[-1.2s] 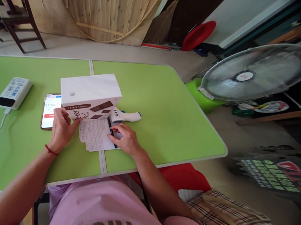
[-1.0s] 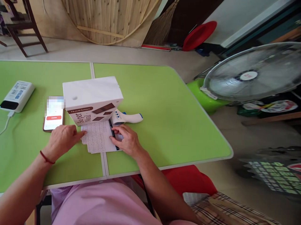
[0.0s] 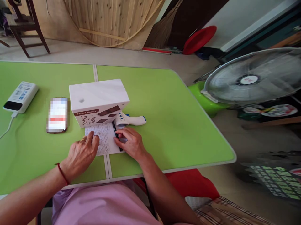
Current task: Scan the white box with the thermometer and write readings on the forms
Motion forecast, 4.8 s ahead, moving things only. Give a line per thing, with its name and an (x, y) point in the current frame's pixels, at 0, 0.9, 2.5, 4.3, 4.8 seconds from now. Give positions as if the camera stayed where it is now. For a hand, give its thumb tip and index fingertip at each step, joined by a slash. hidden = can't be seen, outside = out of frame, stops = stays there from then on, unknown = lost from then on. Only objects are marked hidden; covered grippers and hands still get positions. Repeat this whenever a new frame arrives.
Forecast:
black pen: (117, 136) (116, 136) (115, 136) (121, 130) (120, 130)
left hand: (92, 144)/(94, 143) (97, 152)/(107, 146) (103, 149)/(92, 149) unknown

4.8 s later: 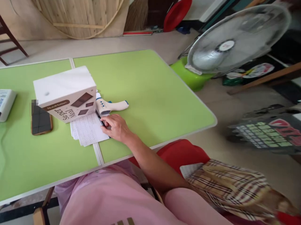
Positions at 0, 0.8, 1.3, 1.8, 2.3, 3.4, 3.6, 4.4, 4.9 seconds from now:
white NutriMotion meal box: (67, 94) (67, 94) (67, 94) (73, 102) (79, 109) (81, 109) (79, 109) stops
white and blue infrared thermometer: (111, 106) (111, 106) (111, 106) (109, 111) (113, 107) (92, 138) (91, 138) (93, 137) (118, 129)
black pen: (101, 121) (105, 126) (106, 129) (110, 135) stops
right hand: (102, 126)/(99, 123) (104, 128)/(101, 126) (105, 128)/(102, 126) (114, 115)/(108, 105) (112, 114)/(114, 106) (90, 145)/(90, 145) (90, 145)/(91, 146) (91, 146)/(91, 143) (124, 138)/(119, 135)

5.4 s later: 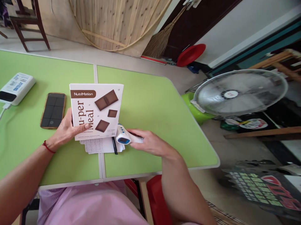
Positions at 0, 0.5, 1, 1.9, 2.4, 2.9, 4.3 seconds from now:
white NutriMotion meal box: (96, 112) (99, 111) (91, 96) stops
white and blue infrared thermometer: (127, 136) (127, 128) (126, 126) (131, 127) stops
black pen: (114, 146) (114, 146) (114, 146) (136, 152) (133, 140) (131, 144) (127, 144)
left hand: (91, 125)/(83, 108) (89, 128)/(84, 106) (83, 117)/(74, 100) (97, 147)/(98, 137) stops
right hand: (132, 143)/(124, 133) (131, 135)/(122, 122) (130, 134)/(122, 127) (124, 149)/(126, 145) (115, 130)/(109, 125) (111, 138)/(113, 137) (110, 136)/(110, 139)

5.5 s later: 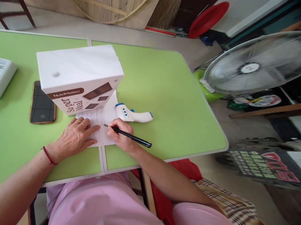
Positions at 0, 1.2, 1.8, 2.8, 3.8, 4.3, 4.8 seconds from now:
white NutriMotion meal box: (80, 79) (80, 79) (80, 79) (80, 81) (88, 100) stops
white and blue infrared thermometer: (133, 116) (133, 116) (133, 116) (125, 113) (112, 152) (104, 141) (104, 141)
black pen: (128, 136) (130, 135) (130, 135) (112, 132) (112, 132) hidden hidden
left hand: (95, 139)/(98, 127) (95, 139)/(98, 127) (95, 139)/(98, 127) (80, 109)/(74, 97) (79, 111)/(68, 100) (84, 114)/(72, 99) (84, 114)/(73, 100)
right hand: (109, 127)/(111, 131) (110, 127)/(112, 130) (110, 127)/(112, 130) (133, 120)/(128, 105) (106, 164)/(101, 157) (98, 146)/(98, 147) (98, 145)/(98, 147)

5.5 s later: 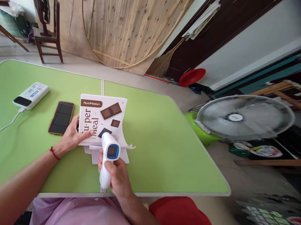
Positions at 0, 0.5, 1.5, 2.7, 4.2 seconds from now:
white NutriMotion meal box: (102, 120) (102, 120) (100, 119) (102, 111) (98, 107)
white and blue infrared thermometer: (109, 157) (109, 157) (128, 136) (133, 138) (133, 138)
black pen: hidden hidden hidden (105, 156) (128, 158)
left hand: (95, 131)/(87, 118) (95, 131)/(87, 118) (94, 131)/(84, 117) (84, 125)/(75, 115) (99, 156)/(103, 147)
right hand: (102, 161)/(100, 165) (102, 161)/(100, 164) (130, 142)/(126, 133) (114, 148)/(111, 151) (115, 149)/(116, 152)

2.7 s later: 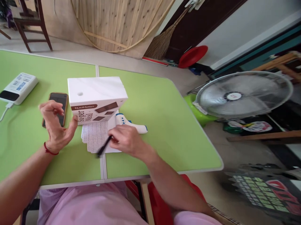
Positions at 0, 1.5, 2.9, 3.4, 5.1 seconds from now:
black pen: (104, 146) (128, 144) stops
left hand: (78, 117)/(67, 107) (98, 147)/(102, 137) stops
right hand: (112, 137)/(110, 140) (113, 138)/(114, 141) (115, 137)/(116, 140) stops

